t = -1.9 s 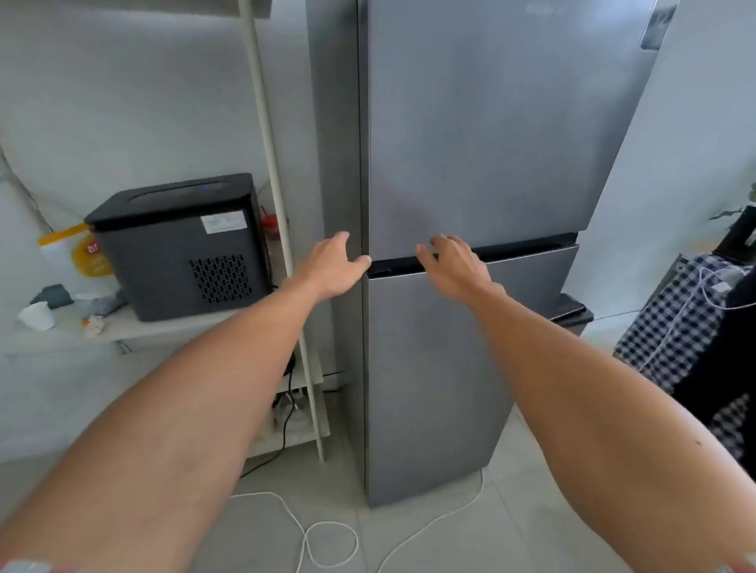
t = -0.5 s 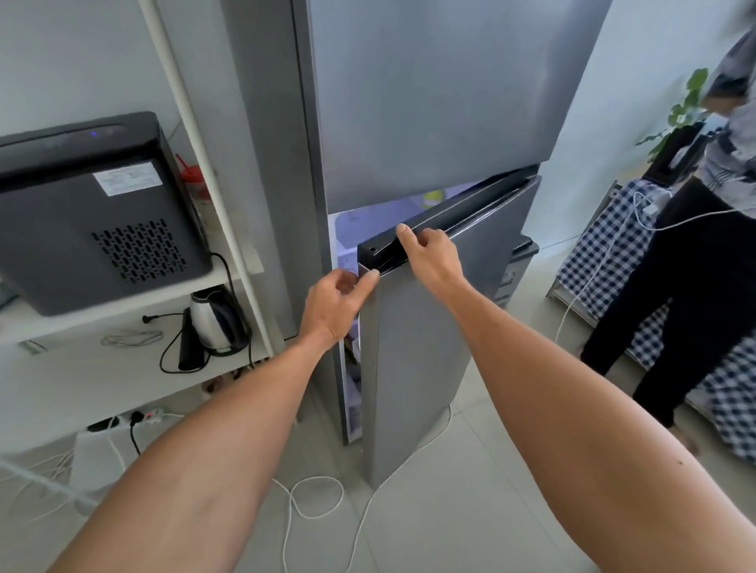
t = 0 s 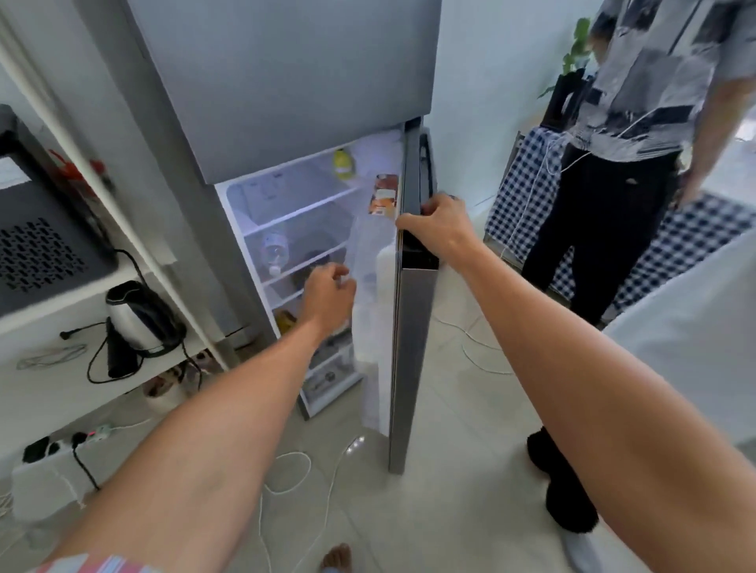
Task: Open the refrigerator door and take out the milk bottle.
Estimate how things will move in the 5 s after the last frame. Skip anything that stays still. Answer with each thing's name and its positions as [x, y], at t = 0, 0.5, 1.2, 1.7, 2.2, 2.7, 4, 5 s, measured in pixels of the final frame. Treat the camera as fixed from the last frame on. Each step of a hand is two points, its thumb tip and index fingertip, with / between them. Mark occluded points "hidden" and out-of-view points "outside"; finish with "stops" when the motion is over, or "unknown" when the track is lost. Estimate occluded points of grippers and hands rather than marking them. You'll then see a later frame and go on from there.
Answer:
gray lower refrigerator door: [404, 307] [452, 290] [453, 257] [455, 254] [446, 294] [353, 321] [326, 272] [307, 293]
white plastic milk bottle: hidden [450, 327] [462, 318] [432, 319] [375, 328] [268, 311] [189, 261] [267, 268]
blue bottle cap: hidden [462, 281] [462, 281] [400, 288] [366, 271] [252, 245] [155, 196] [247, 192]
left hand: [352, 281]/[347, 274] [448, 289]/[451, 283] [456, 304]/[465, 321] [396, 304]/[409, 309] [351, 281]/[361, 301] [240, 253]/[260, 278] [155, 218]/[156, 247] [238, 203]/[238, 235]
right hand: [397, 217]/[417, 216] [534, 217]/[534, 231] [551, 209]/[562, 224] [541, 212]/[550, 229] [507, 221]/[513, 236] [356, 235]/[381, 231] [267, 236]/[235, 192] [315, 262]/[299, 292]

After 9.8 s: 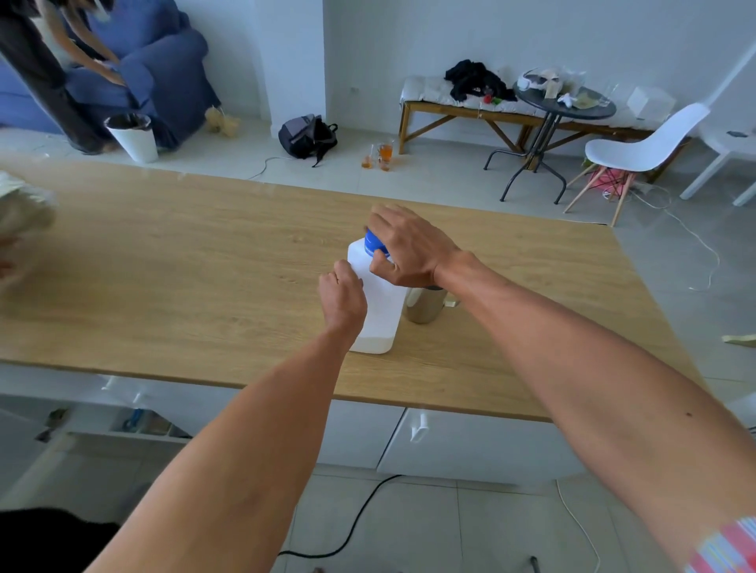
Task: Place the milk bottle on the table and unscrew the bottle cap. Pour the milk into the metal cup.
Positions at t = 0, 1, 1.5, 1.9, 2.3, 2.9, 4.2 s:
blue bottle cap: [376, 241] [435, 288] [417, 337] stops
left hand: [342, 273]/[351, 284] [348, 274]/[344, 284] [344, 275]/[342, 283] [345, 274]/[342, 282] [347, 274]/[343, 285] [352, 254]/[346, 267] [393, 258]/[387, 278]
right hand: [378, 249]/[382, 241] [423, 298]/[437, 283] [407, 343]/[417, 332] [426, 325]/[432, 323] [461, 289]/[452, 295] [440, 312]/[435, 313] [450, 311]/[438, 317]

